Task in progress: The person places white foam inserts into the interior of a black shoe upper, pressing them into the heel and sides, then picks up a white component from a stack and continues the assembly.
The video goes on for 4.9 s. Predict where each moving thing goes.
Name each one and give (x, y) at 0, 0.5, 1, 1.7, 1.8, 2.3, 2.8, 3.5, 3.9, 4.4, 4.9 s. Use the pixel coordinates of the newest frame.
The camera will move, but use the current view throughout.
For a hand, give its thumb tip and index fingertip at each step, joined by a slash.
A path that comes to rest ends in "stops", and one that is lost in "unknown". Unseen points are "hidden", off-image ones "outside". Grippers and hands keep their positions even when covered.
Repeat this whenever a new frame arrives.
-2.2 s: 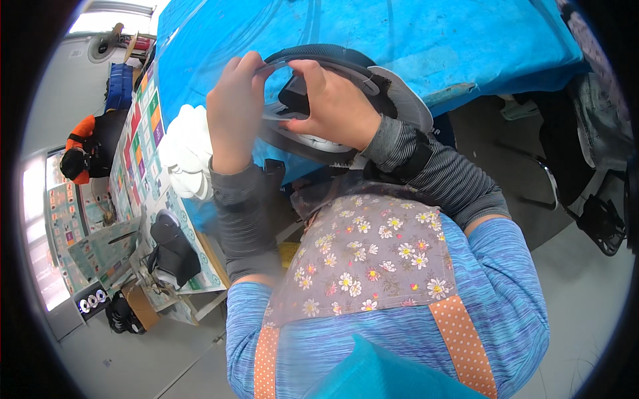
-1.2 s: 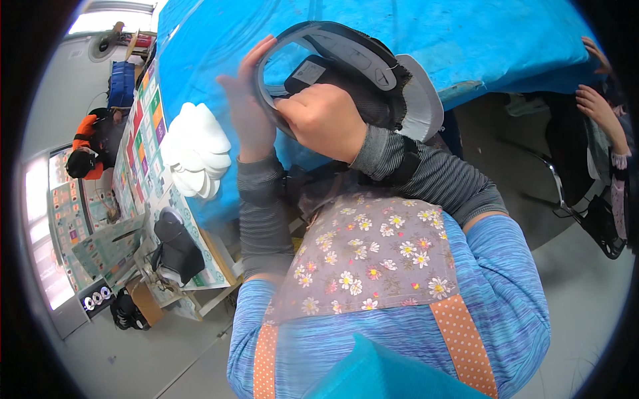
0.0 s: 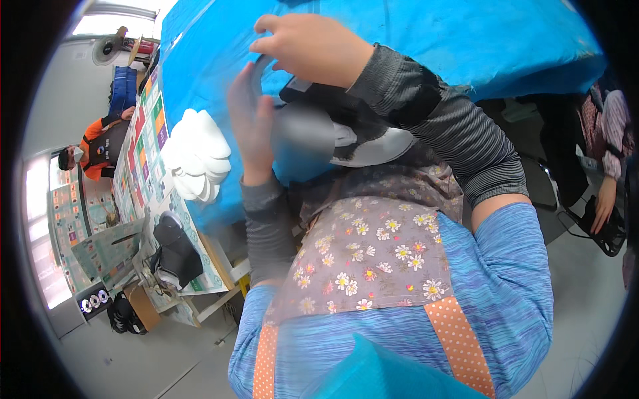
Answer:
black shoe upper with grey lining: (334, 110) (322, 126) (325, 123) (325, 136) (326, 137) (325, 131) (323, 123) (323, 123) (325, 115) (320, 115) (335, 113)
left hand: (262, 98)/(247, 69) (250, 96)/(242, 95) (275, 76)/(267, 73) (270, 85)/(261, 75) (266, 88)/(260, 78) (261, 92)/(257, 84) (259, 96)/(254, 86) (249, 103)/(245, 91) (262, 106)/(257, 94) (275, 101)/(251, 91) (286, 108)/(264, 96)
right hand: (273, 57)/(269, 52) (287, 57)/(297, 51) (289, 65)/(280, 57) (286, 75)/(282, 70) (287, 74)/(287, 68) (300, 60)/(307, 55) (317, 57)/(321, 53) (323, 61)/(325, 57) (340, 56)/(332, 51) (342, 60)/(339, 43) (351, 53)/(361, 39)

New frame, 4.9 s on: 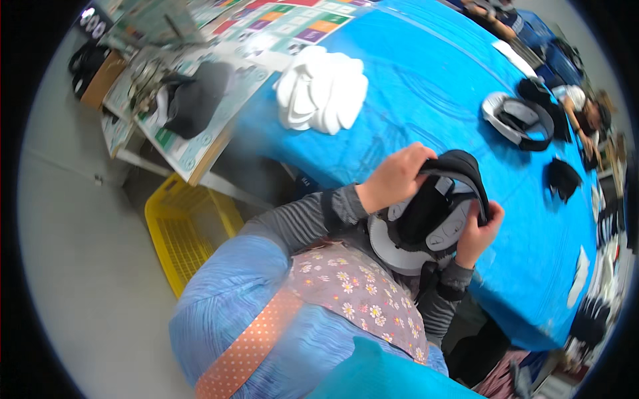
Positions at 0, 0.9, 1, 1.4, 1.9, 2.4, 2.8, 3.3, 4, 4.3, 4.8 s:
black shoe upper with grey lining: (431, 211) (451, 206) (453, 206) (454, 151) (309, 152) (164, 104) (182, 91) (176, 76) (192, 96) (197, 102) (204, 92)
left hand: (423, 174)/(432, 157) (462, 177)/(471, 153) (465, 180)/(476, 153) (424, 150)/(447, 114) (253, 167)/(260, 161) (124, 146)/(109, 135) (165, 119)/(158, 105) (148, 98)/(140, 81) (172, 78)/(176, 80) (169, 97)/(172, 97) (177, 80)/(175, 56)
right hand: (474, 201)/(484, 202) (478, 192)/(482, 195) (471, 192)/(477, 193) (447, 176)/(453, 174) (305, 155)/(307, 112) (147, 139)/(138, 126) (181, 134)/(178, 128) (170, 106)/(190, 66) (179, 85)/(207, 87) (172, 106)/(209, 98) (208, 137)/(224, 129)

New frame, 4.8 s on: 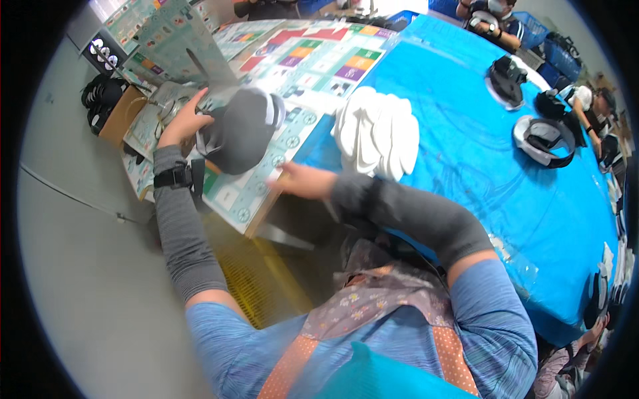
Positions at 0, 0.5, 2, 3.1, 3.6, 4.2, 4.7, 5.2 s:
small bunch of white foam inserts: hidden hidden (347, 111) (350, 120) (325, 104) (322, 84) (410, 152) (412, 154)
left hand: (215, 118)/(208, 89) (263, 96)/(243, 82) (359, 124)/(329, 108) (348, 115)/(339, 109) (317, 102)/(309, 102) (339, 97)/(314, 92) (424, 146)/(405, 133) (370, 131)/(366, 89)
right hand: (266, 185)/(277, 174) (482, 203)/(474, 201) (497, 234)/(501, 226) (496, 234)/(501, 226) unknown

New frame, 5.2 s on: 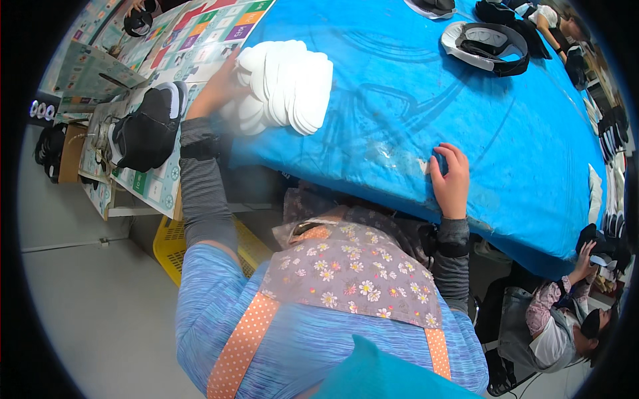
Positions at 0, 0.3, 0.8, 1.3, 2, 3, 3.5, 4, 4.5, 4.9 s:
white foam insert: hidden (245, 71) (209, 48) (318, 97) (333, 100) (333, 100) (333, 100) hidden hidden hidden
white foam insert: hidden hidden hidden hidden hidden (231, 91) (186, 103) (326, 98) (350, 102) (350, 102)
left hand: (255, 87)/(244, 47) (247, 61)/(236, 48) (176, 33)/(169, 29) (331, 59)/(339, 42) (278, 62)/(271, 68) (262, 114)/(246, 85) (164, 119)/(164, 115) (304, 116)/(312, 112) (246, 93)/(232, 104) (219, 88)/(222, 96)

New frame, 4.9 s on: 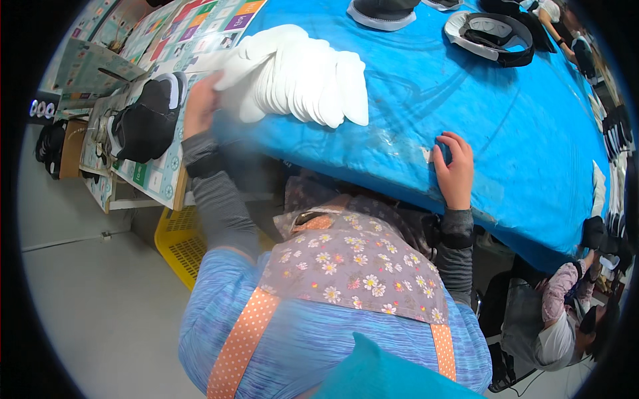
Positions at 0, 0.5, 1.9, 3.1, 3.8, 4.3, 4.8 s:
white foam insert: (240, 66) (302, 66) hidden hidden hidden hidden hidden
white foam insert: hidden hidden hidden (267, 42) (335, 85) (331, 95) (331, 95)
white foam insert: hidden hidden hidden hidden hidden (235, 68) (207, 49)
left hand: (219, 75)/(222, 83) (273, 103)/(277, 98) (222, 85)/(216, 92) (267, 48)/(247, 49) (332, 108)/(321, 114) (244, 76)/(228, 88) (197, 67)/(200, 84)
right hand: (438, 148)/(442, 139) (438, 148)/(442, 139) (312, 85)/(329, 65) (325, 84)/(343, 64) (324, 75)/(345, 62) (317, 84)/(335, 65) (328, 69)/(331, 63)

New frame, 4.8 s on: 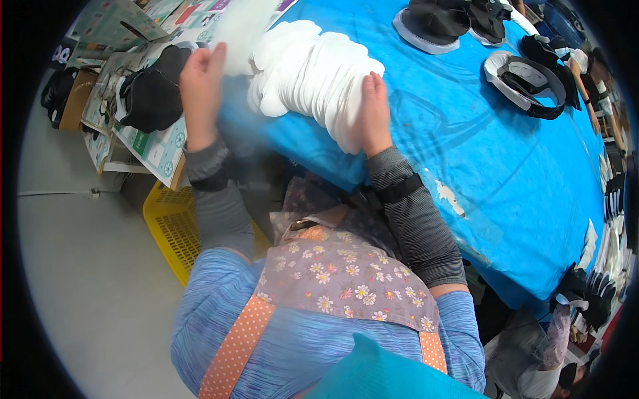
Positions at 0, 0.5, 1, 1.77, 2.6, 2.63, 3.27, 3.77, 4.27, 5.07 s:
white foam insert: (243, 30) (358, 106) (358, 105) (358, 105) (358, 105) (358, 105) hidden hidden hidden hidden
white foam insert: hidden hidden (272, 41) (264, 40) (251, 26) (241, 21) (368, 103) (361, 108) hidden hidden
white foam insert: hidden hidden hidden hidden hidden hidden (255, 57) (236, 49) (380, 110) (363, 111)
left hand: (226, 45)/(224, 65) (339, 99)/(324, 103) (271, 47)/(258, 28) (275, 46)/(263, 25) (251, 34)/(237, 20) (244, 29)/(228, 16) (349, 102)/(341, 82) (222, 57)/(219, 64) (362, 157)/(365, 147) (276, 58)/(266, 64)
right hand: (363, 79)/(365, 72) (361, 88)/(379, 76) (346, 92)/(368, 76) (344, 94)/(366, 75) (344, 90)/(363, 75) (347, 87)/(363, 74) (357, 84)/(394, 74) (362, 81)/(376, 72) (382, 85)/(400, 78) (345, 98)/(382, 74)

